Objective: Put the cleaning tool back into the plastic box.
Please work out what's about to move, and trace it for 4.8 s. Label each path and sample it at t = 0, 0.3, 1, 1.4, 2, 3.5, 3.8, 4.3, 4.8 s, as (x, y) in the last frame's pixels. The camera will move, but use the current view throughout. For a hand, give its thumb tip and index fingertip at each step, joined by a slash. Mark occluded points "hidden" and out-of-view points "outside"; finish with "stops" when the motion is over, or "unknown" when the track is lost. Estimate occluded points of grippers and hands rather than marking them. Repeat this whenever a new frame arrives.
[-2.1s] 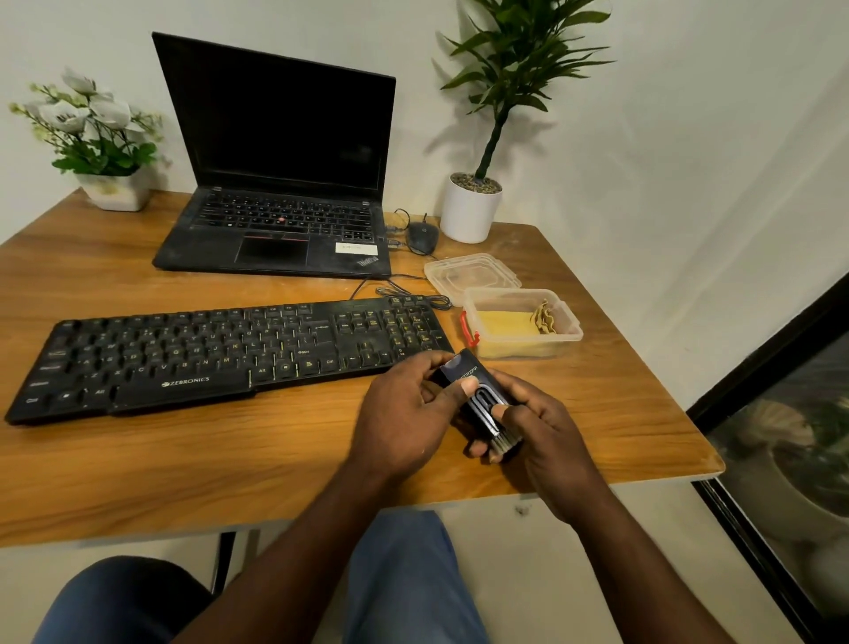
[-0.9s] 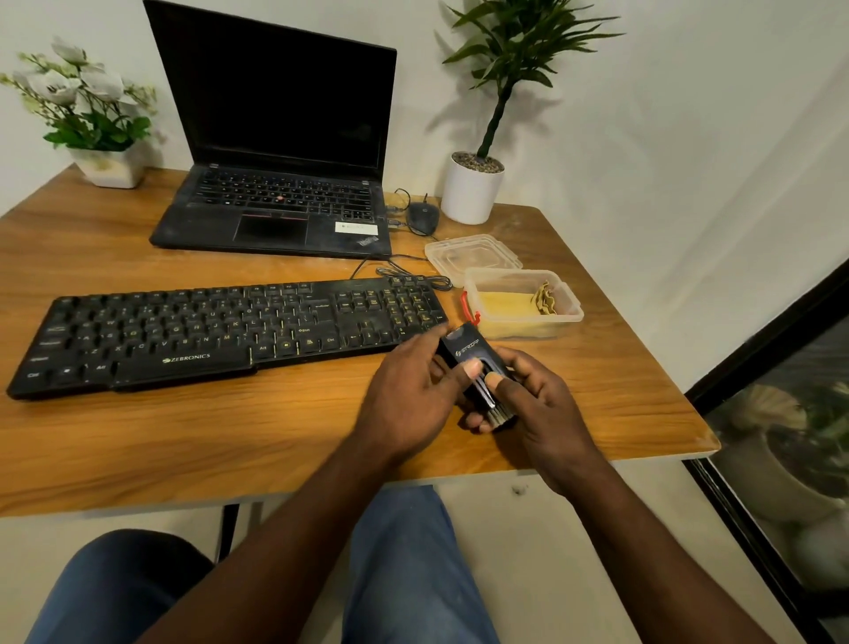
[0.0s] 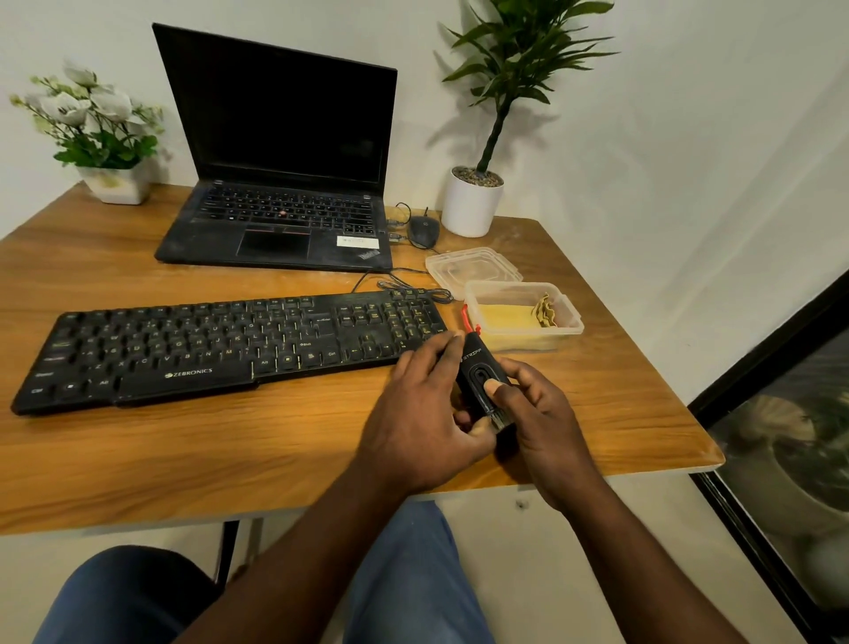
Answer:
left hand: (493, 416)/(458, 320) (494, 412)/(458, 323) (490, 415)/(450, 318) (500, 422)/(451, 308) (506, 417)/(456, 307) (506, 425)/(468, 320) (507, 431)/(467, 320) (500, 414)/(466, 318) (502, 417)/(469, 324)

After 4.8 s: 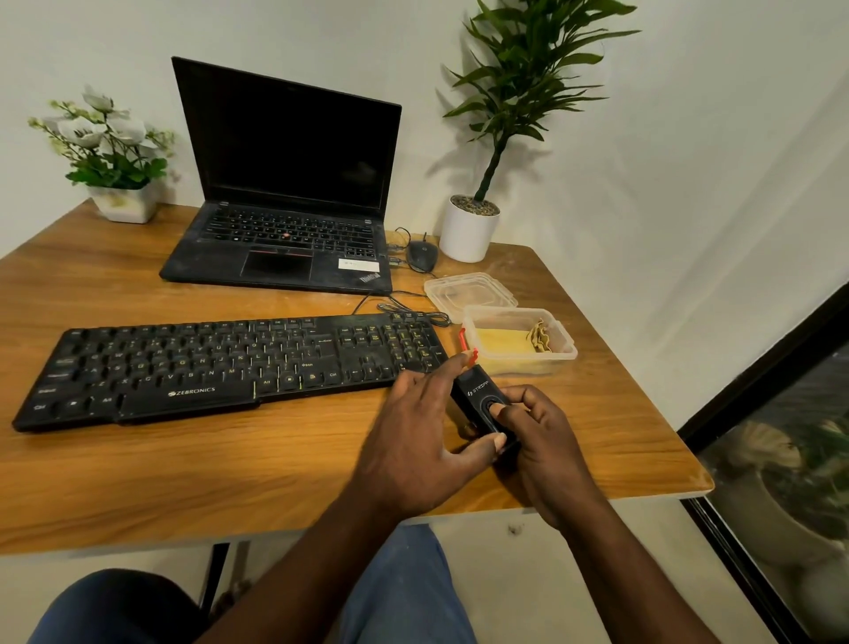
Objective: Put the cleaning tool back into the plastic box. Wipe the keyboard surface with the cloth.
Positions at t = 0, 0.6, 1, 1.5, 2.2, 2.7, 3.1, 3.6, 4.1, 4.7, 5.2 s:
black rectangular cleaning tool: (484, 406) (488, 405) (485, 406) (483, 405) (481, 408) (479, 409) (496, 414) (506, 412) stops
left hand: (501, 441)/(469, 348) (502, 453)/(469, 347) (494, 441)/(464, 349) (494, 447)/(462, 346) (472, 419)/(451, 357) (475, 424)/(453, 354) (486, 428)/(462, 362) (495, 418)/(475, 365) (499, 409)/(481, 349) (486, 365)/(475, 337) (504, 340)/(487, 336)
right hand: (497, 406)/(487, 399) (498, 401)/(491, 395) (496, 401)/(490, 399) (492, 397)/(488, 396) (490, 397)/(483, 396) (497, 384)/(479, 392) (501, 440)/(496, 405) (516, 435)/(516, 391) (522, 428)/(529, 381) (545, 345)/(546, 343) (501, 341)/(499, 328)

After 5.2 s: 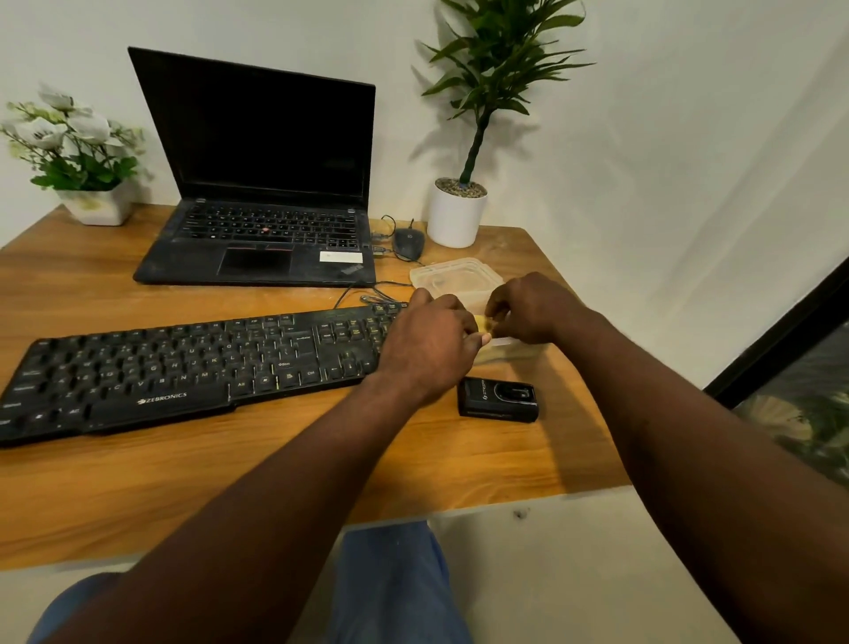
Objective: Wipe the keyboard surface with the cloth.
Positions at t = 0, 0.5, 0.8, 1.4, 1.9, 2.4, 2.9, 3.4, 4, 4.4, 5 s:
yellow cloth: (484, 325) (486, 272) (378, 271) (291, 313) (235, 305) outside outside (16, 435) (319, 380) (321, 374) (343, 283)
left hand: (488, 328)/(473, 324) (448, 316)/(431, 270) (278, 360)/(234, 303) (162, 415)/(90, 308) (111, 424)/outside (87, 438)/outside (17, 432)/outside outside outside (259, 396)/(253, 343) (254, 392)/(257, 345)
right hand: (490, 328)/(487, 315) (496, 264)/(511, 259) (402, 281)/(394, 266) (308, 315)/(305, 298) (241, 310)/(250, 296) outside outside (18, 473)/outside (335, 412)/(331, 378) (332, 399)/(324, 363) (354, 289)/(362, 278)

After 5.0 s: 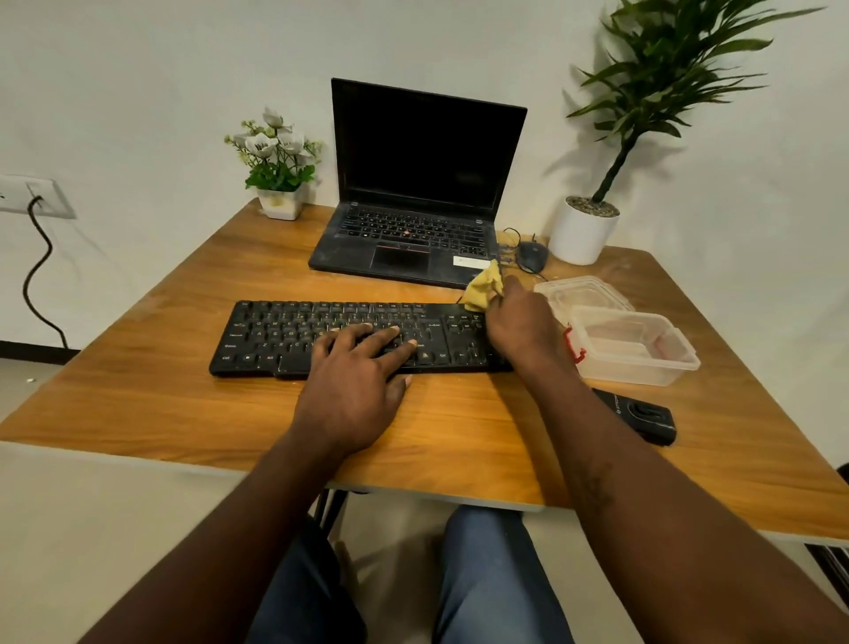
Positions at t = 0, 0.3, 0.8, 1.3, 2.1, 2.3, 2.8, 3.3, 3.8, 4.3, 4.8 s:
yellow cloth: (484, 287) (409, 300) (434, 298) (471, 342) (474, 345) (458, 342) (467, 352) (342, 339) (234, 338) (233, 302) (344, 291)
black external keyboard: (382, 337) (382, 337) (382, 337) (382, 337) (382, 337) (382, 337) (382, 337) (382, 337) (382, 337) (371, 347) (360, 344)
left hand: (411, 370)/(413, 331) (411, 369)/(412, 333) (408, 365)/(412, 331) (409, 369)/(414, 337) (408, 370)/(413, 339) (408, 369)/(413, 338) (408, 372)/(413, 340) (323, 368)/(296, 342) (260, 370)/(180, 299) (246, 352)/(198, 320) (245, 350)/(198, 308)
right hand: (495, 293)/(501, 285) (424, 305)/(414, 285) (451, 305)/(445, 290) (501, 347)/(481, 319) (493, 351)/(485, 324) (478, 346)/(463, 317) (489, 360)/(477, 338) (356, 345)/(347, 322) (254, 337)/(239, 316) (248, 292)/(232, 287) (357, 291)/(342, 291)

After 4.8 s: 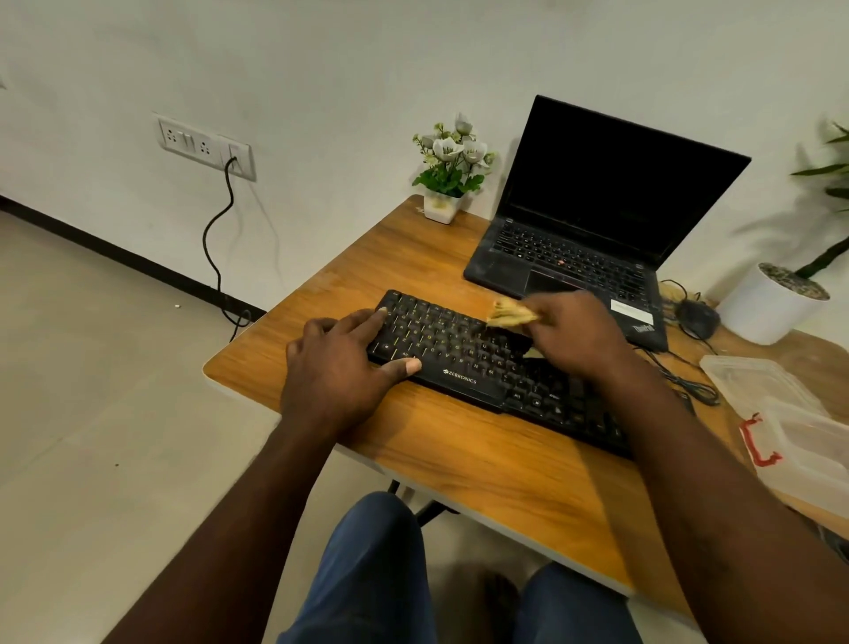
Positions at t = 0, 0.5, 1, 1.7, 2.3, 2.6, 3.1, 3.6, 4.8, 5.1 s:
yellow cloth: (512, 315) (452, 324) (532, 325) (657, 402) outside (737, 529) (741, 532) (672, 520) (669, 548) (669, 548)
black external keyboard: (521, 376) (530, 379) (529, 380) (545, 379) (561, 384) (562, 383) (562, 383) (562, 383) (566, 356) (558, 336)
left hand: (416, 353)/(377, 299) (415, 352)/(376, 304) (503, 388)/(476, 328) (602, 428)/(572, 370) (629, 446)/(611, 387) (770, 497)/(752, 477) (721, 497)/(699, 486) (634, 509)/(637, 475) (530, 364)/(511, 333) (526, 343)/(508, 315)
right hand: (526, 319)/(508, 314) (481, 329)/(458, 308) (555, 338)/(542, 325) (700, 442)/(668, 401) outside (819, 515)/(779, 483) (822, 530)/(829, 486) (702, 598)/(683, 559) (643, 406)/(653, 390) (636, 386)/(648, 370)

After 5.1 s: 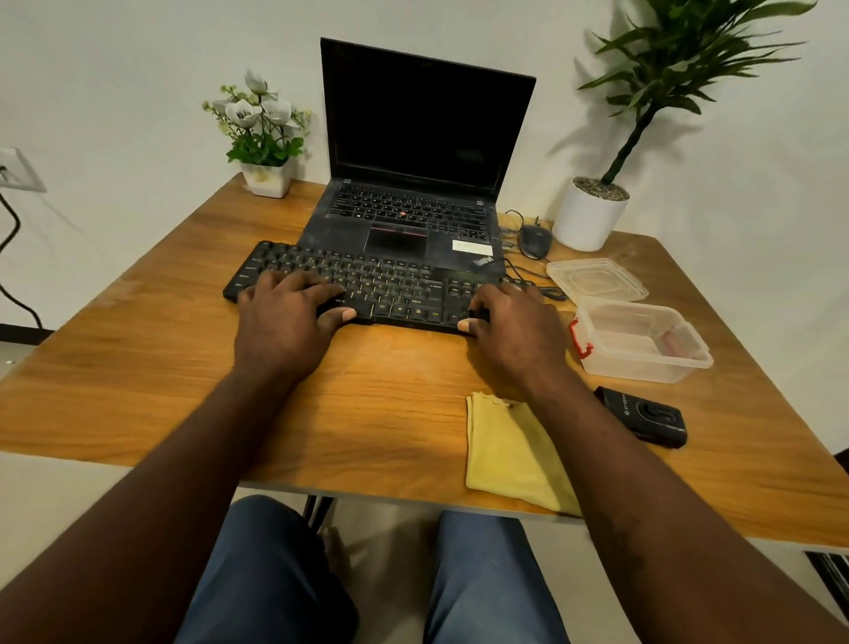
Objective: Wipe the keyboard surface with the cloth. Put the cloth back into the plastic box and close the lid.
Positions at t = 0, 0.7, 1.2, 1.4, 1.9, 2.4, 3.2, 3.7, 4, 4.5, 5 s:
yellow cloth: (517, 451) (517, 451) (533, 454) (554, 450) (700, 328) (656, 327) (668, 335) (729, 339) (779, 350) stops
left hand: (354, 303)/(337, 279) (433, 365)/(422, 333) (523, 421)/(514, 400) (555, 406)/(560, 386) (638, 289)/(634, 271) (606, 304)/(611, 285) (604, 343)/(604, 323) (645, 335)/(654, 318) (658, 427)/(638, 378) (639, 436)/(620, 383) (642, 433)/(620, 384)
right hand: (467, 317)/(477, 299) (474, 367)/(485, 338) (546, 448)/(548, 371) (572, 455)/(595, 448) (745, 306)/(732, 315) (653, 331)/(678, 325) (648, 341)/(636, 338) (671, 329)/(676, 330) (663, 389)/(674, 388) (646, 400)/(654, 396) (643, 395)/(650, 397)

